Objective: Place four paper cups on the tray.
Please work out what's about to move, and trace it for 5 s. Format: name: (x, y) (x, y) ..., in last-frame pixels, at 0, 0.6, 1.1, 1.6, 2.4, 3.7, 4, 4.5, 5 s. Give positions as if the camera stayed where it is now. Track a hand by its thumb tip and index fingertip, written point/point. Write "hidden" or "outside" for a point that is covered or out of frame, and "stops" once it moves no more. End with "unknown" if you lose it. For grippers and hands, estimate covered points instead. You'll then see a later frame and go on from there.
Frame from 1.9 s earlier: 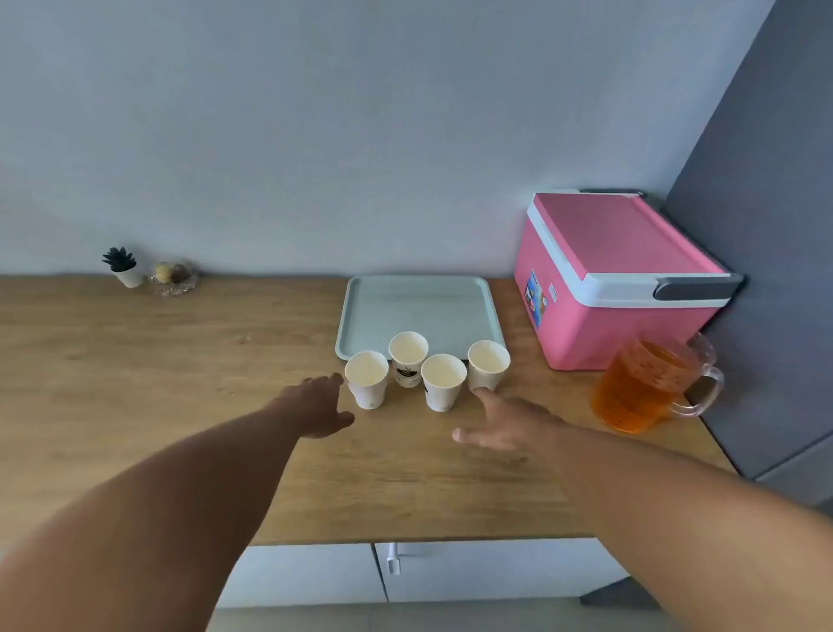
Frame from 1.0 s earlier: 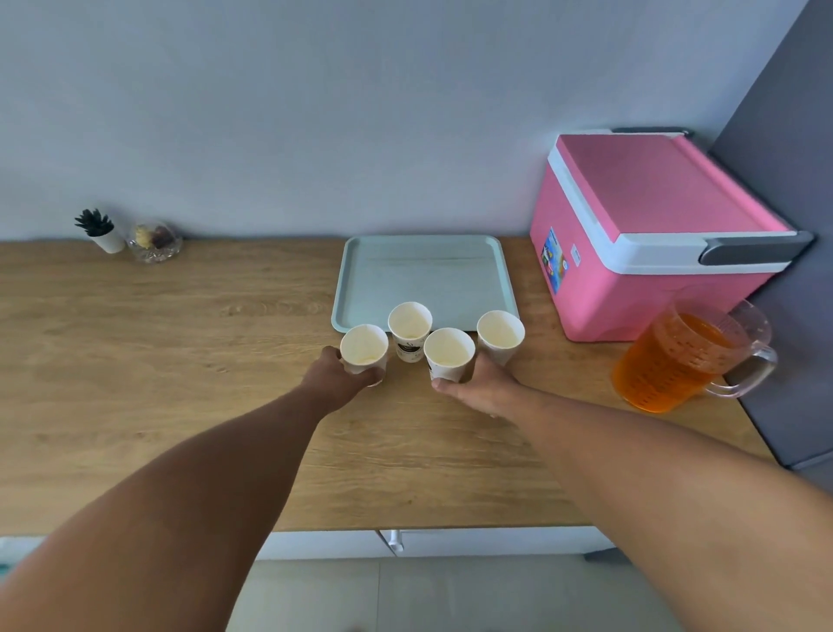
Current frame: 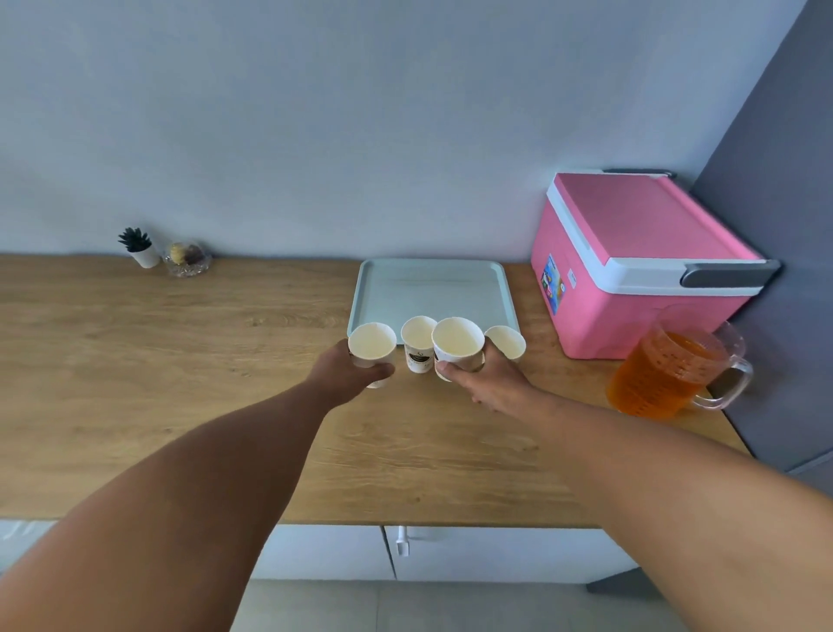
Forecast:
white paper cup: (374, 352) (400, 292) (398, 273) (405, 261) (417, 264) stops
white paper cup: (419, 344) (419, 344) (419, 344) (419, 344) (419, 344) (419, 341) (421, 340) (410, 304) (413, 298)
white paper cup: (457, 347) (497, 293) (488, 272) (464, 265) (458, 264) stops
white paper cup: (505, 345) (505, 345) (505, 345) (505, 345) (505, 345) (501, 351) (490, 350) (487, 311) (468, 301)
left hand: (392, 369)/(376, 349) (418, 309)/(404, 292) (415, 289)/(400, 277) (418, 274)/(408, 268) (430, 286)/(404, 271) (421, 363)/(408, 324) (435, 352)/(410, 325) (426, 310)/(399, 292) (425, 305)/(403, 285)
right hand: (435, 361)/(462, 342) (478, 307)/(498, 290) (472, 284)/(492, 274) (449, 273)/(467, 270) (448, 280)/(465, 274) (508, 378)/(511, 344) (486, 369)/(494, 344) (479, 328)/(494, 303) (458, 313)/(476, 294)

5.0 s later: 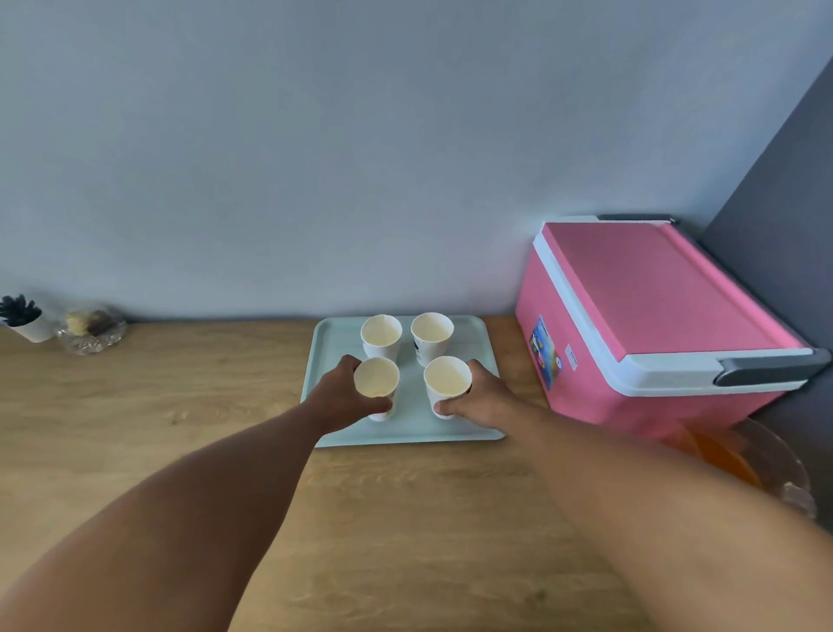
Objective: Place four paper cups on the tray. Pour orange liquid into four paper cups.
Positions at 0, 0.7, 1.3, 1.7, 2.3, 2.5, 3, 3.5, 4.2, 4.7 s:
clear measuring pitcher: (735, 463) (735, 463) (735, 463) (735, 463) (735, 463) (735, 463) (735, 463) (725, 502) (736, 511) (722, 526)
left hand: (392, 403)/(364, 372) (391, 397)/(366, 369) (368, 435)/(339, 399) (414, 476)/(397, 438) (517, 505)/(518, 492) (569, 520)/(566, 508) (658, 484)/(648, 490) (661, 450)/(654, 458) (656, 441)/(659, 459) (645, 455)/(648, 475)
right hand: (434, 408)/(456, 376) (421, 395)/(444, 373) (446, 420)/(473, 385) (502, 467)/(524, 444) (683, 614)/(690, 612) outside (832, 535)/(827, 523) (830, 504)/(802, 526) (816, 533)/(775, 556) (796, 530)/(775, 567)

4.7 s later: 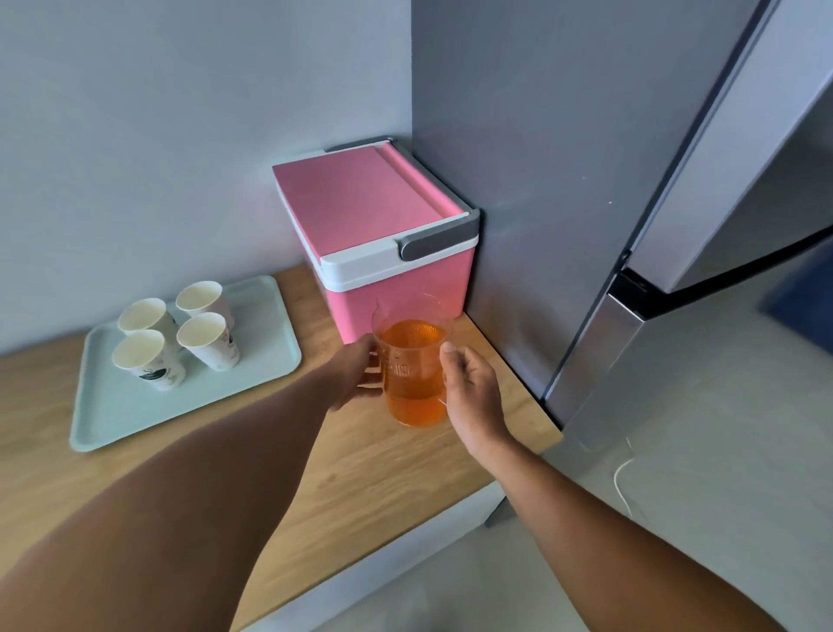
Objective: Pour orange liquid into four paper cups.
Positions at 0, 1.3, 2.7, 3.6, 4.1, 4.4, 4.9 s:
white paper cup: (150, 360) (150, 360) (150, 360) (147, 377) (174, 384) (209, 395) (244, 422)
clear measuring pitcher: (415, 364) (169, 459) (141, 415) (124, 440) (172, 438) (217, 460) (258, 515)
left hand: (378, 336)/(393, 352) (56, 472)/(68, 478) (129, 385)/(113, 368) (145, 399)/(131, 371) (170, 407)/(156, 372) (202, 424)/(191, 380) (231, 464)/(228, 405)
right hand: (449, 343)/(443, 376) (162, 432)/(188, 482) (130, 394)/(143, 437) (103, 408)/(135, 450) (154, 397)/(199, 386) (213, 411)/(246, 393) (250, 450)/(277, 435)

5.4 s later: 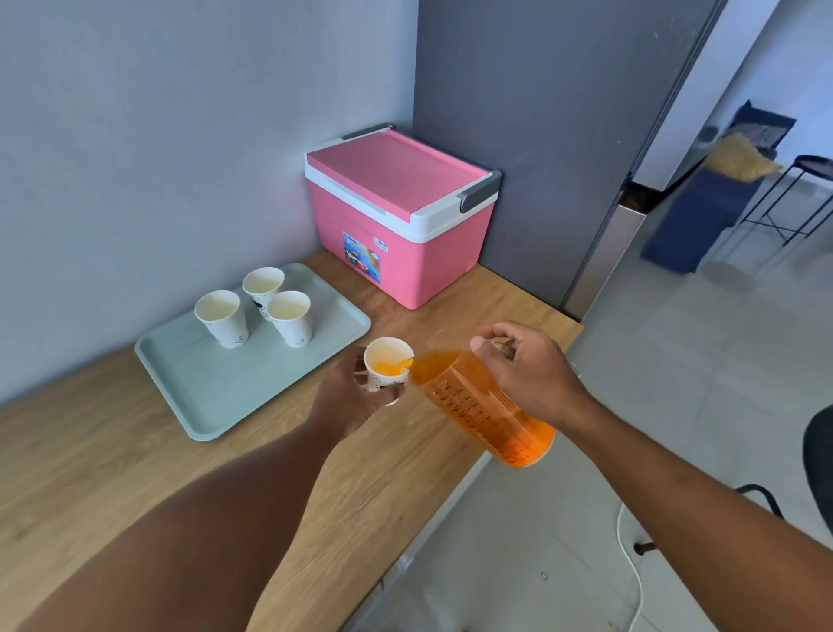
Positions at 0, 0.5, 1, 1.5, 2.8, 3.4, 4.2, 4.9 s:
white paper cup: (388, 365) (381, 376) (356, 379) (324, 386) (263, 352) (236, 345) (244, 346) (244, 346)
clear measuring pitcher: (479, 400) (475, 406) (447, 404) (412, 404) (357, 385) (376, 368) (365, 356) (396, 358)
left hand: (406, 390)/(375, 351) (401, 400)/(369, 364) (375, 403)/(341, 366) (344, 407)/(310, 376) (287, 363)/(248, 349) (258, 350)/(220, 344) (269, 361)/(218, 351) (325, 345)/(284, 340)
right hand: (480, 334)/(481, 328) (468, 339)/(469, 336) (433, 337)/(435, 335) (391, 337)/(396, 333) (386, 316)/(386, 332) (411, 314)/(410, 311) (398, 307)/(396, 303) (431, 307)/(429, 303)

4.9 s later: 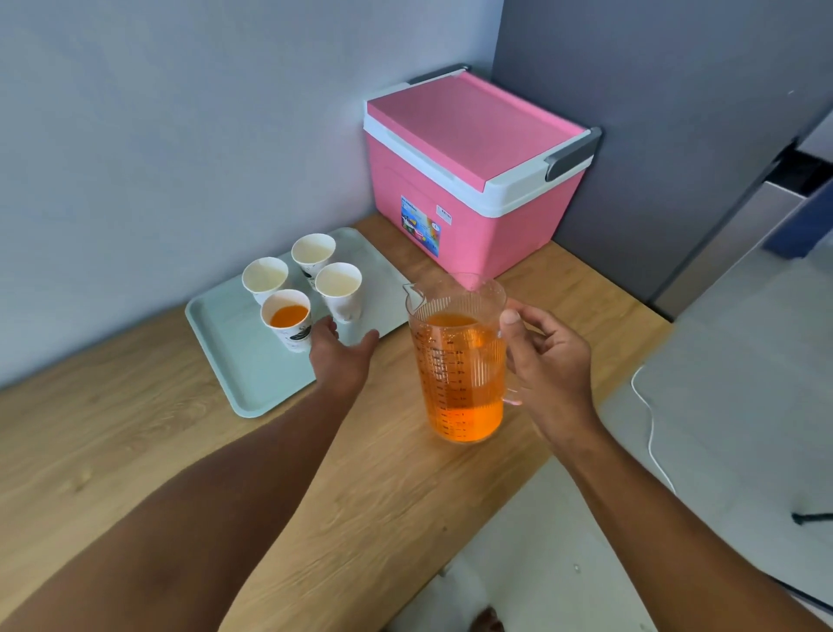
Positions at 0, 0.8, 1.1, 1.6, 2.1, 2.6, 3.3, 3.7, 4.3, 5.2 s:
white paper cup: (341, 291) (372, 292) (366, 317) (360, 342) (366, 351) (369, 351) (368, 360) (366, 361) (358, 341) (345, 294)
clear measuring pitcher: (459, 365) (464, 341) (449, 352) (441, 386) (456, 389) (461, 387) (461, 394) (459, 399) (441, 394) (452, 343)
left hand: (376, 328)/(332, 317) (395, 301)/(356, 289) (391, 328)/(353, 316) (386, 359)/(346, 339) (392, 370)/(354, 344) (396, 369)/(357, 345) (394, 375)/(356, 356) (394, 374)/(355, 356) (386, 351)/(347, 336) (374, 300)/(338, 297)
right hand: (508, 308)/(506, 302) (504, 286)/(504, 281) (474, 286)/(474, 290) (434, 298)/(437, 309) (430, 302)/(437, 302) (430, 299)/(436, 294) (427, 307)/(434, 299) (432, 307)/(435, 305) (451, 302)/(447, 308) (478, 277)/(475, 280)

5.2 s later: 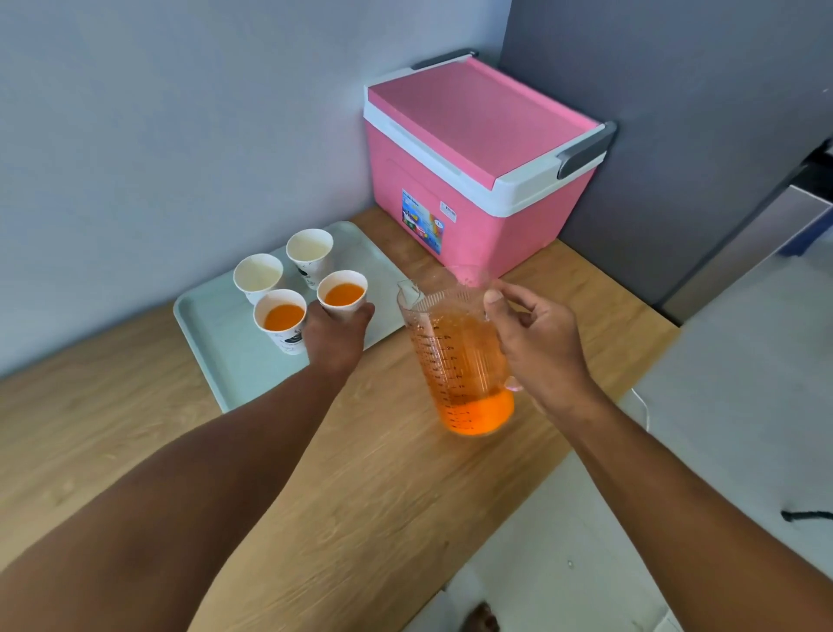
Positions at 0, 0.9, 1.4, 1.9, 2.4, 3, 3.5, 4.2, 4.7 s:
white paper cup: (259, 278) (259, 278) (259, 278) (259, 278) (259, 278) (259, 278) (238, 276) (286, 378) (362, 376)
clear measuring pitcher: (459, 357) (460, 337) (455, 350) (426, 373) (394, 384) (371, 368) (375, 373) (407, 401) (455, 420)
left hand: (373, 303)/(335, 298) (368, 293)/(324, 291) (370, 333)/(336, 321) (216, 397)/(203, 385) (236, 352)/(201, 326) (276, 317)/(232, 275) (257, 299)/(218, 269) (309, 408)/(272, 370) (384, 407)/(348, 366)
right hand: (489, 286)/(486, 289) (486, 277)/(484, 267) (489, 282)/(485, 282) (459, 303)/(448, 295) (422, 313)/(420, 305) (391, 300)/(395, 289) (391, 308)/(398, 296) (422, 324)/(419, 311) (451, 338)/(447, 323)

